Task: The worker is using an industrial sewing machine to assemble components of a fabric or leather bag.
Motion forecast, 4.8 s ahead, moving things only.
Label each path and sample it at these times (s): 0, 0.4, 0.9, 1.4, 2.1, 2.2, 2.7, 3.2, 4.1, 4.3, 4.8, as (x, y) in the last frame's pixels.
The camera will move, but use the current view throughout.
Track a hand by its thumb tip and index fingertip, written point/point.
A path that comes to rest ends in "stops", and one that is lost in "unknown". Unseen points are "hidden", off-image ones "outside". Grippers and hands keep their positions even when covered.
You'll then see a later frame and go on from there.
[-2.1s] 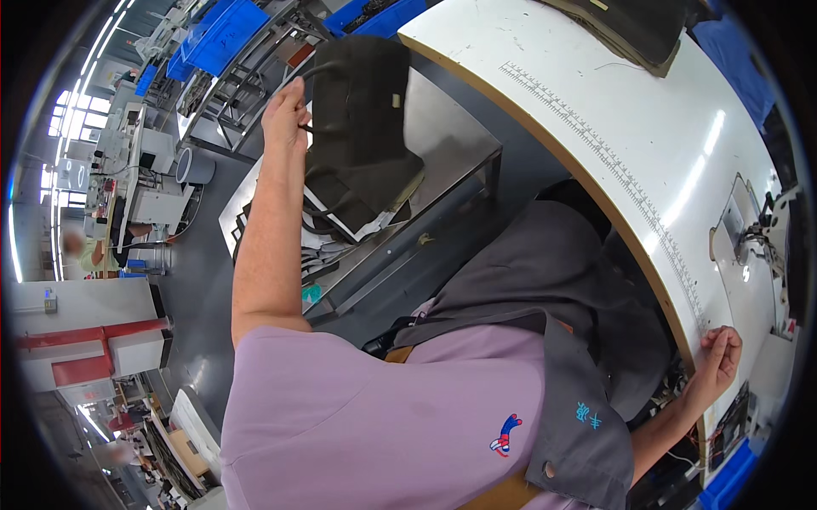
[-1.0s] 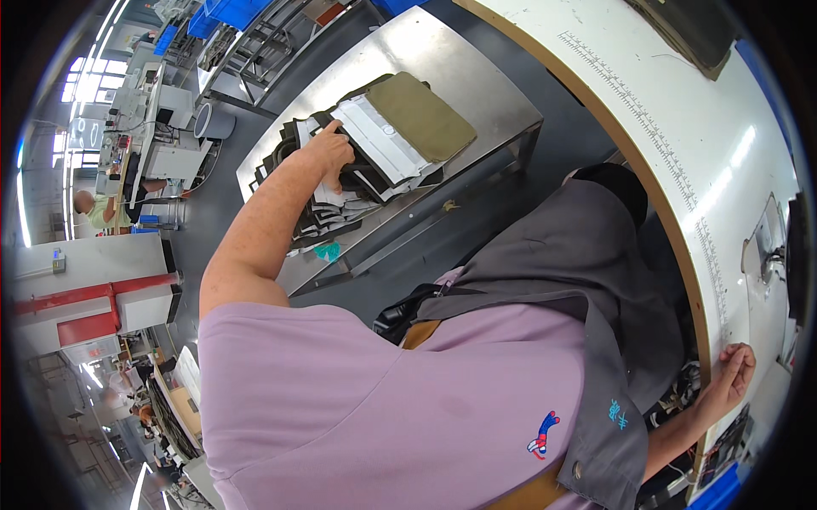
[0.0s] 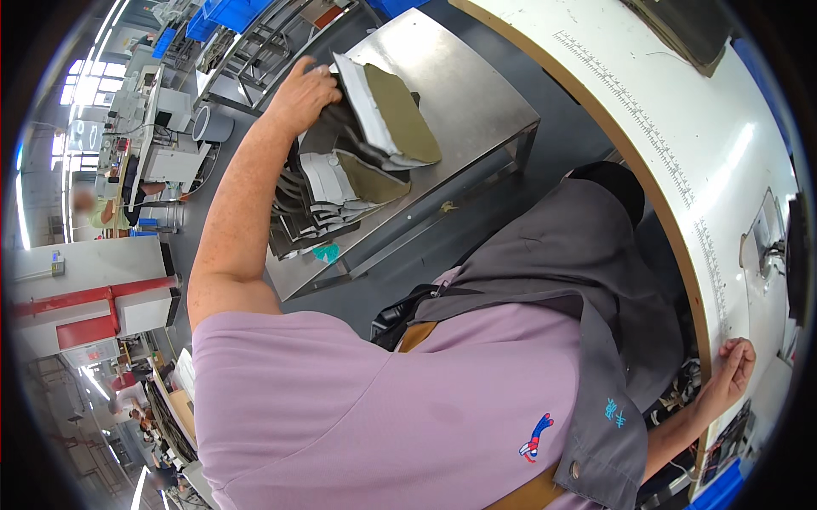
olive bag panel with handle and white lining: (380, 112) (353, 143) (395, 162) stops
olive bag panel with handle and white lining: (679, 25) (679, 25) (679, 25) (679, 25) (679, 25) (679, 25) (679, 25) (679, 25) outside (687, 11) (692, 7)
left hand: (317, 99)/(327, 103) (288, 170)/(296, 159) (516, 78)/(534, 72) (706, 239)/(728, 241) (681, 278)/(725, 244) (670, 297)/(716, 257) (670, 23)/(665, 16) unknown
right hand: (739, 348)/(735, 342) (735, 347)/(733, 341) (723, 327)/(722, 321) (722, 324)/(721, 319) (717, 322)/(718, 317) (718, 328)/(716, 325) (722, 311)/(724, 309) (721, 310)/(723, 311) (721, 279)/(722, 281) (733, 249)/(735, 249) unknown

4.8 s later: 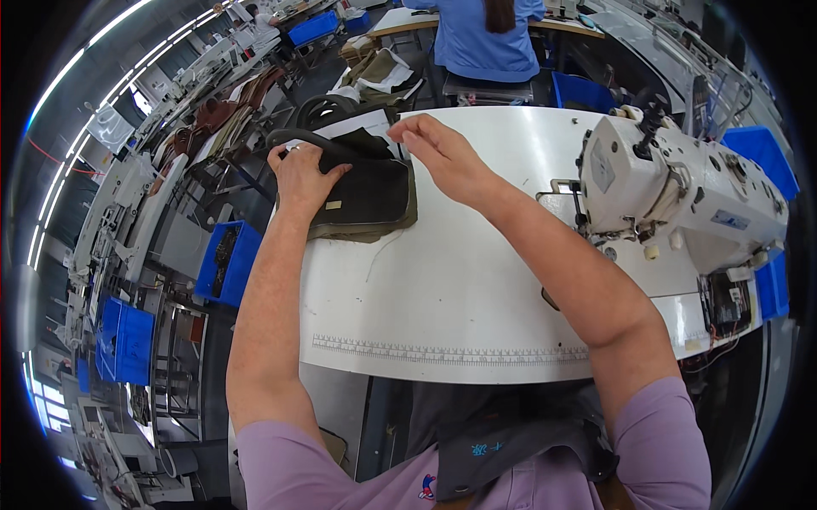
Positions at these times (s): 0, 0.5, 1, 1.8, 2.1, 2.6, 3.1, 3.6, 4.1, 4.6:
olive bag panel with handle and white lining: (357, 181) (350, 184) (322, 203) (520, 320) (554, 323) (588, 339) (601, 363) (577, 374) (535, 383) (496, 395)
left hand: (345, 166)/(318, 166) (337, 176)/(337, 162) (280, 213)/(269, 198) (505, 270)/(482, 232) (520, 235)/(487, 231) (520, 244)/(489, 247) (533, 309)/(493, 271) (482, 380)/(459, 338) (531, 408)/(546, 402) (428, 397)/(433, 399)
right hand: (401, 138)/(391, 139) (334, 130)/(335, 149) (342, 172)/(340, 179) (571, 247)/(541, 278) (574, 247)/(535, 276) (574, 301)/(559, 273) (587, 326)/(583, 322) (575, 329)/(577, 337) (515, 352)/(519, 348) (484, 351)/(494, 353)

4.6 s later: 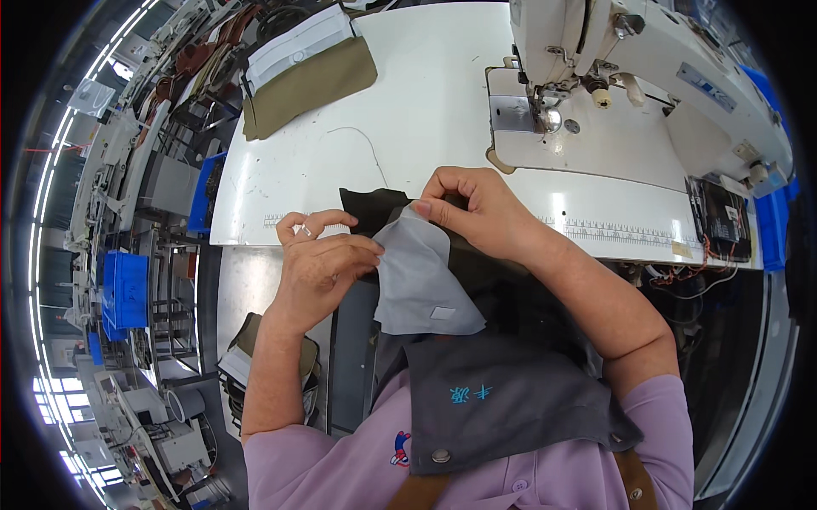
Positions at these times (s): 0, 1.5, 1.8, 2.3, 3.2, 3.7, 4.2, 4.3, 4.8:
olive bag panel with handle and white lining: (431, 261) (456, 277) (460, 274) (458, 277) (452, 276) (400, 249) (456, 214) (463, 210) (471, 203)
left hand: (363, 266)/(365, 266) (418, 253)/(409, 257) (424, 250)/(416, 255) (420, 250)/(416, 258) (427, 244)/(418, 243) (388, 164)/(373, 160) (517, 159)/(517, 155) (516, 161)/(516, 155) (508, 180)/(512, 167)
right hand: (415, 209)/(431, 216) (452, 251)/(467, 243) (457, 249)/(478, 239) (458, 252)/(493, 237) (461, 245)/(467, 232) (436, 201)/(439, 182) (532, 205)/(535, 194) (534, 213)/(534, 196) (537, 217)/(530, 193)

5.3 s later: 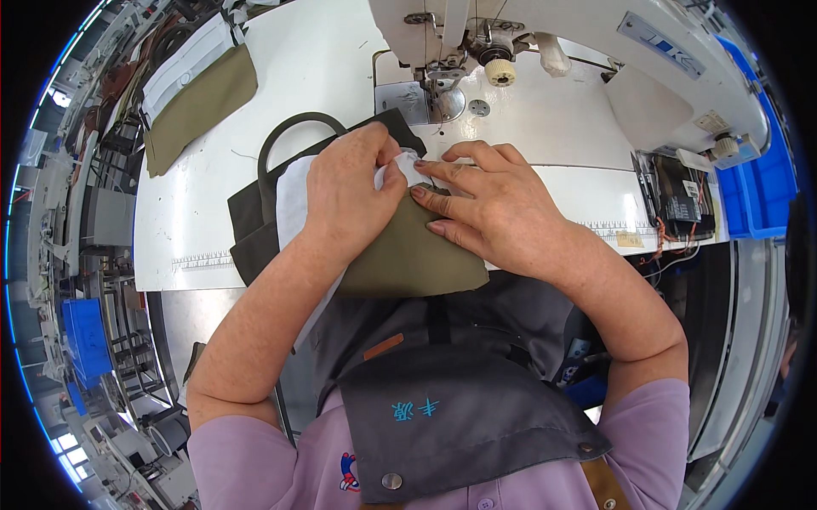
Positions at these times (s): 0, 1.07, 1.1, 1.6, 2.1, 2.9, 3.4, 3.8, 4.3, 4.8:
olive bag panel with handle and white lining: (357, 223) (364, 179) (364, 176) (361, 159) (356, 159) (353, 146) (353, 152) (357, 152) stops
left hand: (389, 164)/(386, 161) (414, 125)/(425, 104) (414, 121)/(425, 101) (413, 116)/(424, 96) (418, 146)/(428, 126) (423, 167)/(412, 129) (400, 174)/(389, 165) (401, 223)/(401, 208) (395, 215)/(396, 207) (425, 222)/(427, 212)
right hand: (441, 227)/(423, 194) (444, 170)/(436, 138) (443, 166)/(435, 135) (438, 162)/(434, 133) (449, 154)/(444, 131) (444, 141)/(424, 125) (459, 124)/(433, 119) (461, 126)/(437, 117) (464, 131)/(438, 119) (461, 136)/(437, 119)

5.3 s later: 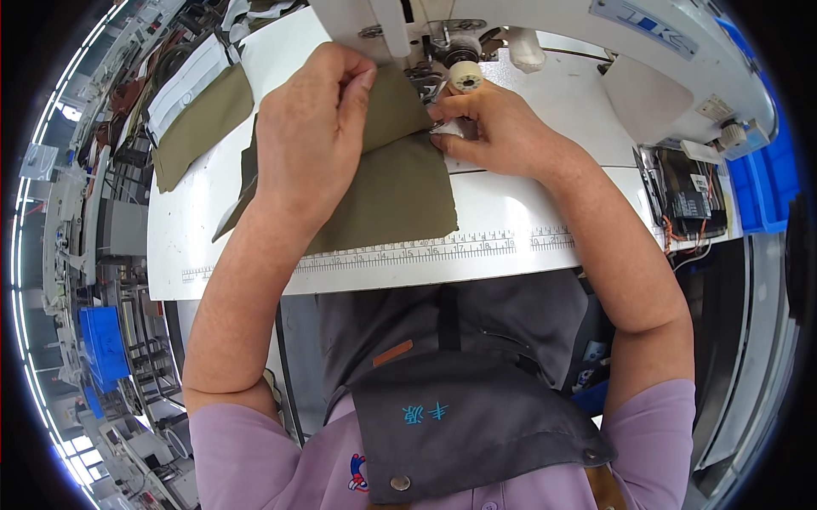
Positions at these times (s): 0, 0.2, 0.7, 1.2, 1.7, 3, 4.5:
olive bag panel with handle and white lining: (355, 166) (355, 168) (346, 172) (349, 170) (347, 166) (349, 166) (341, 136)
left hand: (363, 81)/(358, 74) (376, 73)/(371, 67) (413, 103)/(392, 74) (403, 150)/(412, 132) (406, 153)/(412, 127) (399, 152)/(412, 129) (405, 125)/(409, 108)
right hand: (443, 143)/(433, 122) (438, 132)/(436, 117) (435, 130)/(435, 117) (438, 133)/(434, 122) (441, 138)/(435, 125) (447, 145)/(437, 127) (489, 131)/(491, 120)

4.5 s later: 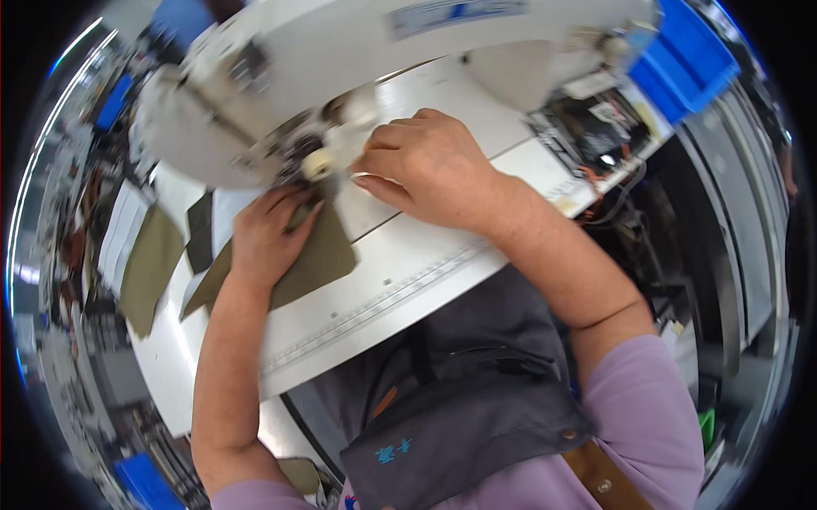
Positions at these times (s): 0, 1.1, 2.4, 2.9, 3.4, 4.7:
olive bag panel with handle and white lining: (262, 242) (256, 253) (255, 249) (250, 235) (251, 194) (236, 180)
left hand: (310, 207)/(306, 191) (332, 251)/(333, 233) (366, 260)/(320, 205) (352, 258)/(317, 199) (303, 185)/(296, 176) (294, 208)/(312, 190)
right hand: (376, 182)/(373, 171) (553, 173)/(558, 144) (357, 211)/(342, 204) (356, 212)/(341, 203) (352, 208)/(333, 189) (347, 112)/(352, 133)

